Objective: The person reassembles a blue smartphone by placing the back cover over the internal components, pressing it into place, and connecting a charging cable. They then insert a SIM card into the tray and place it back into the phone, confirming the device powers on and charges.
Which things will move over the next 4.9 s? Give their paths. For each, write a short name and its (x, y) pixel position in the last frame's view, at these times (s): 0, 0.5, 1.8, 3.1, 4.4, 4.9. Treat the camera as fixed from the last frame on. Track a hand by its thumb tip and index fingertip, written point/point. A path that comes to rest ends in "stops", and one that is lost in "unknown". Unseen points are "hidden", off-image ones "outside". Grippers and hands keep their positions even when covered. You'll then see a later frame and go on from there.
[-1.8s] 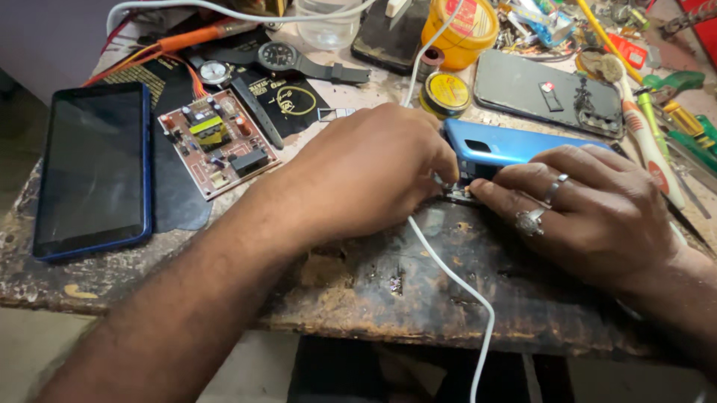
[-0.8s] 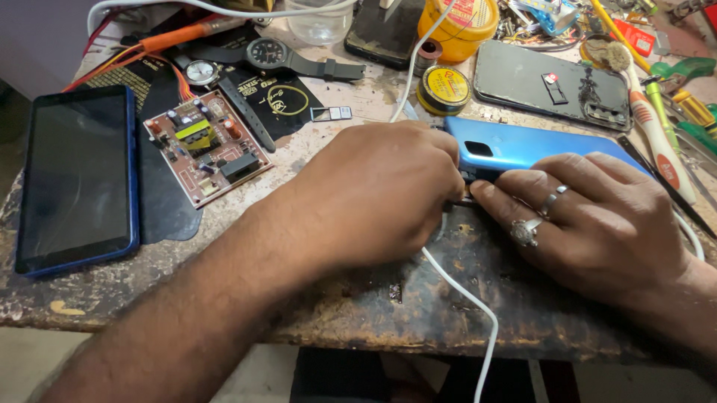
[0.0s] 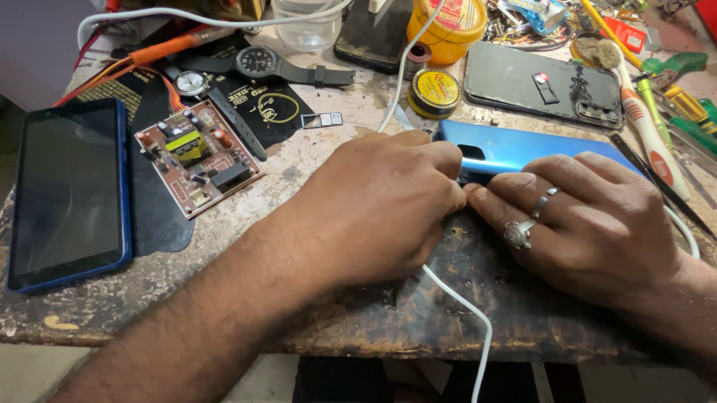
blue smartphone: (477, 180) (476, 180) (478, 180) (504, 207) (481, 182) (494, 185)
blue phone back cover: (524, 150) (524, 151) (525, 152) (520, 167) (482, 179) (495, 183)
left hand: (447, 212)/(436, 216) (428, 212)/(420, 212) (436, 218)/(441, 212) (425, 225)/(411, 228) (556, 274)/(550, 214) (438, 240)/(442, 146)
right hand: (498, 208)/(478, 190) (499, 211)/(476, 189) (500, 212)/(484, 193) (553, 204)/(558, 114) (507, 238)/(494, 169) (509, 239)/(496, 149)

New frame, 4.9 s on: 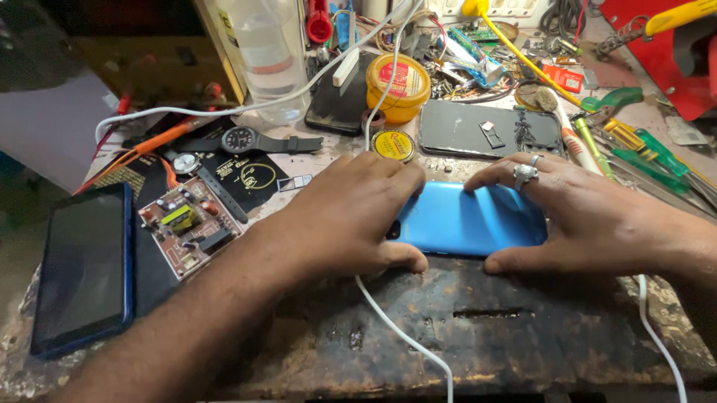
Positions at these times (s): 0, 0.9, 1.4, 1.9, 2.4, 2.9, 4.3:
blue smartphone: (468, 219) (470, 220) (484, 211) (476, 198) (473, 211) (484, 246) (480, 175)
blue phone back cover: (468, 218) (470, 220) (484, 211) (476, 198) (473, 211) (484, 246) (485, 171)
left hand: (419, 277)/(415, 189) (413, 220)/(417, 156) (410, 163)/(415, 124) (400, 128)/(416, 138) (408, 131)/(431, 116) (424, 157)/(444, 127) (489, 200)/(455, 126)
right hand: (490, 270)/(469, 186) (506, 281)/(466, 165) (519, 205)/(504, 197) (503, 216)/(497, 192) (510, 197)/(468, 200) (520, 167)/(474, 193) (507, 213)/(489, 159)

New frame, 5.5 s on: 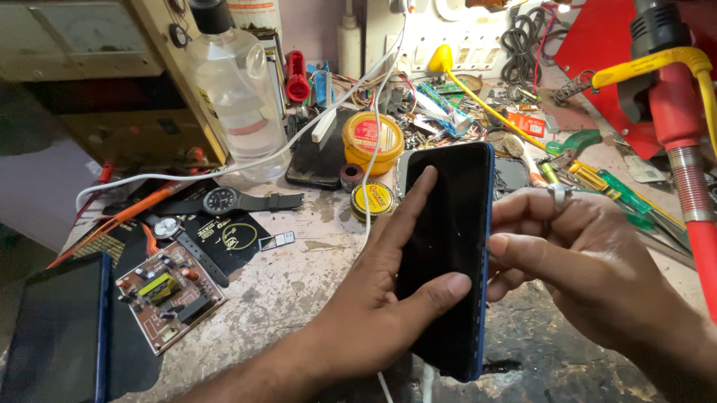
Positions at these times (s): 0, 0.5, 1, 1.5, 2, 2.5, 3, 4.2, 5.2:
blue smartphone: (446, 260) (447, 263) (442, 262) (436, 253) (436, 253) (393, 188) (341, 183) (344, 187) (320, 160)
white charging cable: (428, 383) (428, 383) (428, 383) (428, 383) (428, 383) (428, 383) (495, 253) (485, 246) (551, 352)
left hand: (460, 287)/(426, 172) (462, 298)/(429, 179) (457, 297)/(423, 176) (464, 301)/(413, 175) (484, 327)/(396, 168) (409, 217)/(370, 163) (361, 188)/(351, 170) (355, 184)/(346, 167) (342, 183)/(332, 156)
right hand: (507, 241)/(483, 230) (500, 243)/(484, 238) (497, 242)/(482, 241) (499, 233)/(474, 224) (497, 237)/(472, 225) (469, 245)/(437, 227) (452, 242)/(459, 219) (453, 242)/(464, 220) (430, 242)/(432, 206)

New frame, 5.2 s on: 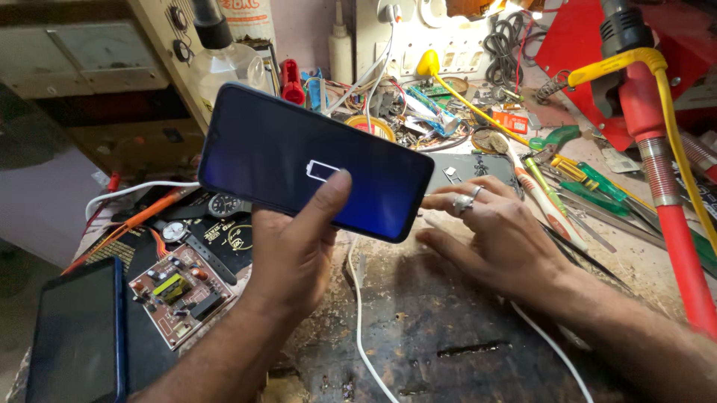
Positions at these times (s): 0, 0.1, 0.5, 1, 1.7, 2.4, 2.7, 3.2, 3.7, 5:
blue smartphone: (317, 162) (329, 168) (386, 182) (421, 215) (417, 216) (434, 225) (455, 211) (470, 211) (481, 206) (441, 212)
blue phone back cover: hidden hidden (386, 163) (421, 210) (417, 213) (434, 223) (455, 209) (469, 206) (480, 203) (441, 211)
white charging cable: (538, 330) (491, 305) stops
left hand: (340, 184)/(329, 158) (356, 196)/(345, 172) (361, 203)/(351, 170) (400, 232)/(395, 209) (399, 233)/(396, 204) (411, 250)/(407, 203) (397, 239)/(397, 208) (419, 237)/(423, 203) (490, 233)/(481, 180) (452, 227)/(454, 204)
right hand: (424, 236)/(425, 202) (444, 200)/(440, 185) (475, 203)/(461, 178) (484, 218)/(471, 195) (484, 221)/(471, 194) (475, 229)/(467, 202) (502, 218)/(496, 187) (510, 215)/(509, 182) (502, 217)/(507, 183) (472, 221)/(464, 191)

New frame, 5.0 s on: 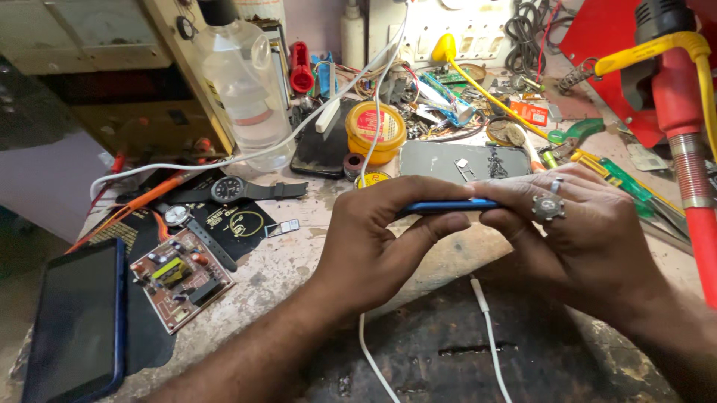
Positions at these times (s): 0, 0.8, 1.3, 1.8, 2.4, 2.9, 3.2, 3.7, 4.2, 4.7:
blue smartphone: (450, 206) (463, 181) (452, 184) (509, 183) (414, 115) (274, 74) (283, 75) (296, 75) (302, 75) (308, 67)
blue phone back cover: (450, 205) (463, 177) (452, 180) (509, 180) hidden hidden hidden hidden hidden hidden
white charging cable: (492, 341) (492, 341) (492, 341) (492, 341) (492, 341) (478, 312) (444, 294) (457, 327) stops
left hand: (461, 222)/(465, 197) (420, 200)/(423, 170) (443, 206)/(442, 170) (429, 207)/(444, 177) (382, 149)/(381, 117) (269, 71)/(258, 42) (284, 73)/(268, 37) (294, 76)/(290, 47) (301, 76)/(299, 52) (301, 82)/(293, 49)
right hand: (482, 216)/(475, 184) (527, 189)/(531, 162) (507, 189)/(505, 156) (524, 189)/(537, 149) (528, 191)/(594, 95) (538, 252)/(519, 244) (403, 216)/(388, 202) (314, 215)/(320, 205) (319, 213)/(320, 204) (319, 220)/(319, 210)

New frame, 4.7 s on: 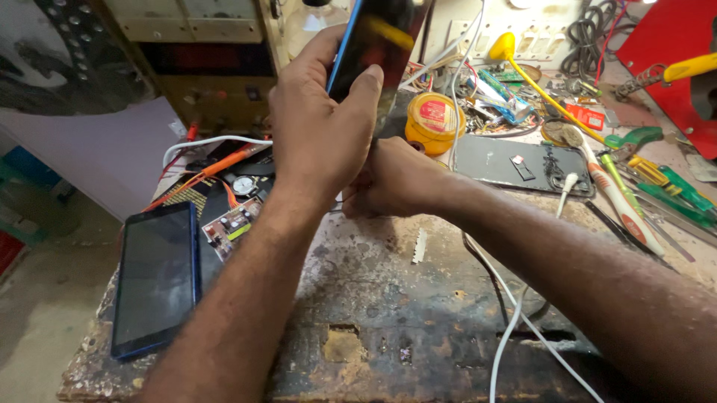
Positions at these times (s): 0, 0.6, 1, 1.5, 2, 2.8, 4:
blue smartphone: (379, 54) (506, 227) (481, 221) (387, 233) (385, 233) (383, 226) (382, 223)
SIM tray with white cards: (338, 204) (619, 162) (556, 158) (562, 164) (579, 165) (572, 161) (571, 154)
left hand: (371, 68)/(366, 35) (462, 238)/(482, 209) (430, 236)/(453, 200) (518, 232)/(492, 215) (530, 193)/(518, 171) (524, 192)/(512, 182) (516, 176)/(509, 174)
right hand: (360, 207)/(360, 197) (629, 185)/(629, 181) (549, 174)/(547, 170) (542, 184)/(548, 177) (543, 192)/(548, 182) (547, 182)/(534, 173) (539, 182)/(528, 168)

